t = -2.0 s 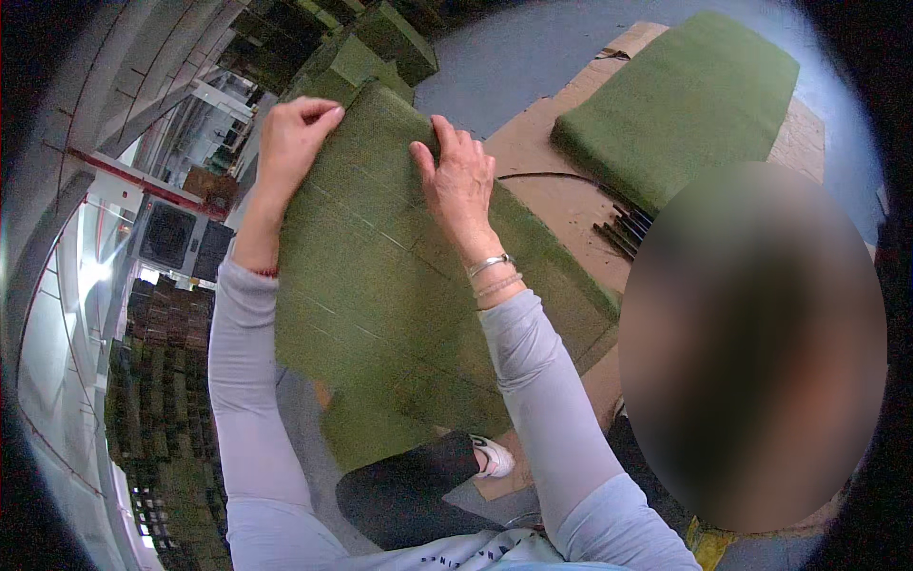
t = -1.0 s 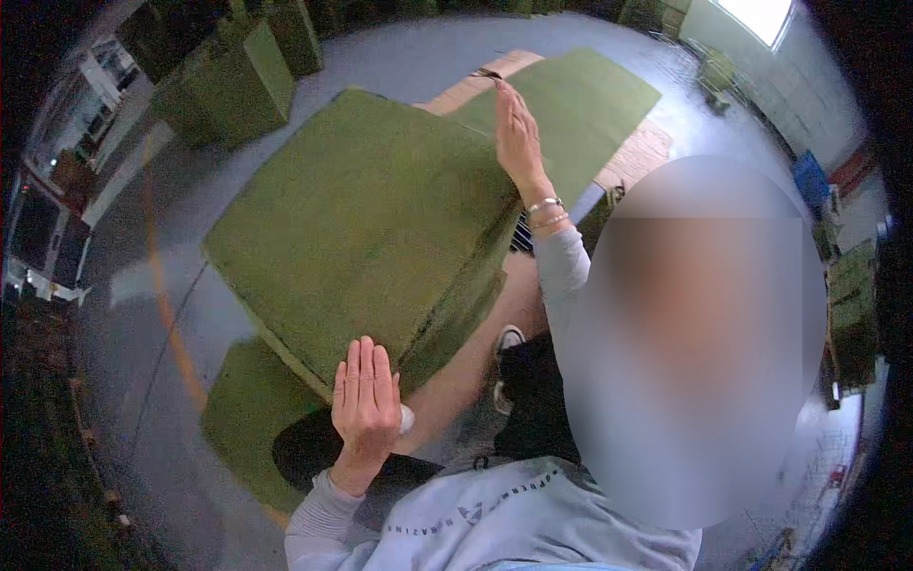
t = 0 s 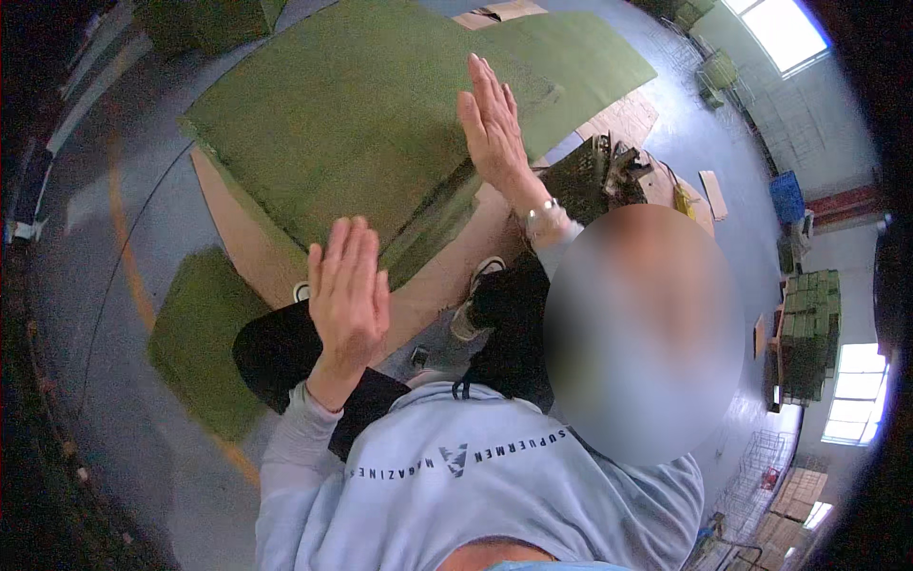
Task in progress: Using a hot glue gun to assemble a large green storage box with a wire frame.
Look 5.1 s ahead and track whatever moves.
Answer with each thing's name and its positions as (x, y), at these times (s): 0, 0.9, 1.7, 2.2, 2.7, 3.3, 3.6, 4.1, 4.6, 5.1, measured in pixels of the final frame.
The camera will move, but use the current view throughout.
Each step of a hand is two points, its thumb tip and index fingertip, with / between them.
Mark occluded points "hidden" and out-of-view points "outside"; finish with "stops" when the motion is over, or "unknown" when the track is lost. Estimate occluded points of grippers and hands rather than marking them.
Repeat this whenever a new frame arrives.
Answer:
green fabric box with wire frame: (349, 143) (349, 143) (349, 143) (349, 143) (349, 143) (349, 143) (347, 124) (406, 131) (410, 127) (414, 123)
left hand: (374, 268)/(369, 231) (290, 299)/(288, 259) (342, 313)/(340, 282) (380, 328)/(375, 301) (259, 271)/(246, 249) (289, 135)/(260, 103) (230, 81)/(205, 82) (235, 152)/(223, 171) (394, 192)/(378, 131) unknown
right hand: (445, 105)/(469, 56) (329, 219)/(350, 132) (384, 321)/(368, 299) (398, 312)/(395, 301) (455, 243)/(458, 221) (338, 241)/(351, 174) (339, 244)/(351, 176) (569, 151)/(569, 120) (374, 201)/(408, 135) (414, 206)/(452, 143)

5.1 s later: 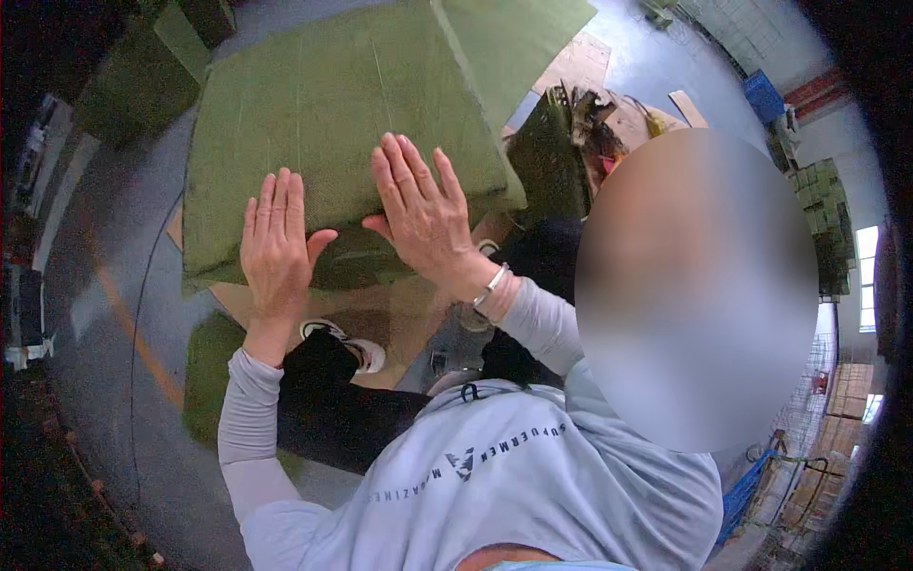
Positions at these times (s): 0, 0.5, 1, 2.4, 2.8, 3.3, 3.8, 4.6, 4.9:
green fabric box with wire frame: (349, 150) (290, 167) (332, 162) (321, 183) (299, 174) (312, 150) (322, 142) (315, 158) (330, 176)
right hand: (371, 232)/(386, 159) (427, 211)/(444, 143) (449, 168)/(466, 117) (463, 52)/(473, 29) (446, 68)/(464, 34) (334, 159)/(322, 91) (415, 129)/(430, 96) (430, 96)/(420, 81) (452, 96)/(451, 99)

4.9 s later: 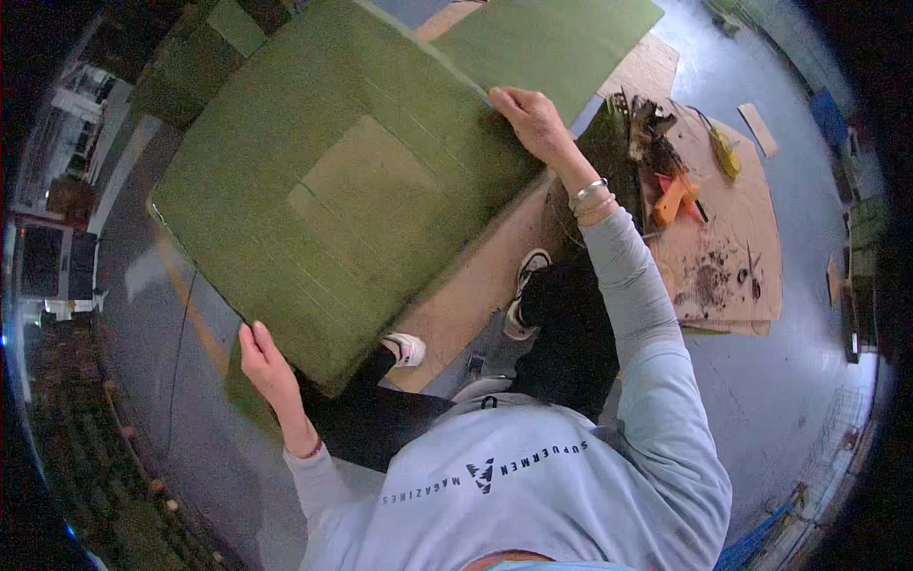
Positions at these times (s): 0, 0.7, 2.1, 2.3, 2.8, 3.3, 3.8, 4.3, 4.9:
green fabric box with wire frame: (342, 193) (363, 229) (367, 192) (374, 197) (365, 191) (373, 165) (322, 121) (349, 150) (358, 170)
left hand: (254, 325)/(259, 338) (157, 271)/(159, 246) (238, 241)/(271, 205) (252, 236)/(284, 209) (288, 129)/(264, 126) (334, 71)/(320, 93) (280, 19)/(242, 61) (402, 215)/(373, 219) (421, 257)/(387, 259)
right hand: (487, 99)/(490, 100) (433, 19)/(439, 43) (507, 48)/(490, 41) (523, 104)/(512, 93) (524, 172)/(518, 162) (520, 190)/(524, 197) (538, 196)/(521, 188) (510, 114)/(492, 104) (469, 112)/(505, 82)

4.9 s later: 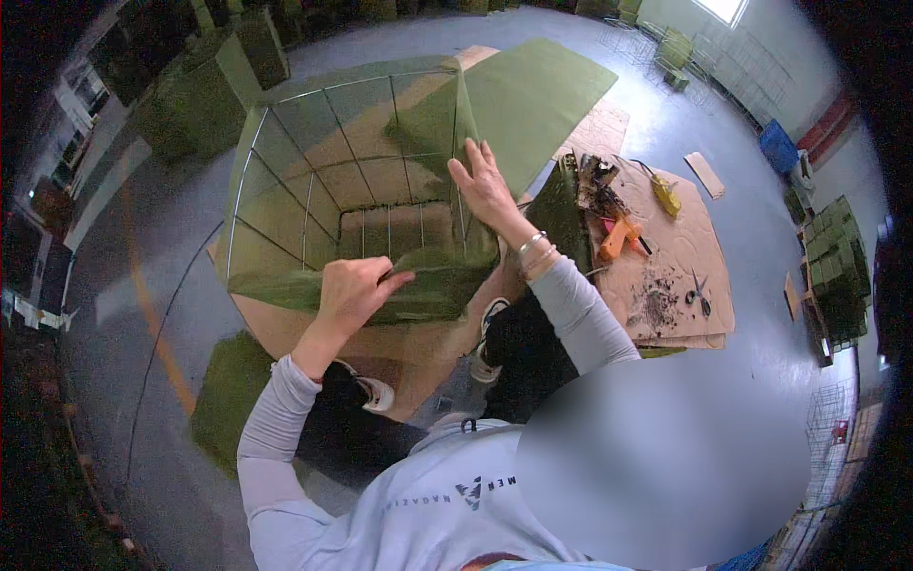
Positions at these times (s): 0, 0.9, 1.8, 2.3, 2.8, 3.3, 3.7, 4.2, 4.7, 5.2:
green fabric box with wire frame: (364, 200) (410, 175) (364, 199) (368, 197) (380, 191) (353, 197) (336, 270) (348, 320) (334, 292) (321, 267)
orange hot glue gun: (621, 228) (645, 228) (671, 193) (569, 165) (571, 170) (544, 194) (560, 232) (494, 373) (467, 406) (483, 318)
left hand: (409, 276)/(379, 278) (370, 210)/(361, 205) (243, 214)/(235, 223) (258, 165)/(239, 171) (260, 136)/(258, 141) (228, 108)/(228, 110) (178, 173)/(171, 175) (155, 226)/(157, 236) unknown
right hand: (450, 164)/(477, 143) (626, 235)/(635, 240) (656, 207)/(656, 185) (552, 181)/(553, 160) (549, 184)/(549, 162) (536, 216)/(520, 197) (538, 270)/(527, 224) (512, 412)/(479, 389) (477, 442)/(454, 413) (472, 361)/(460, 333)

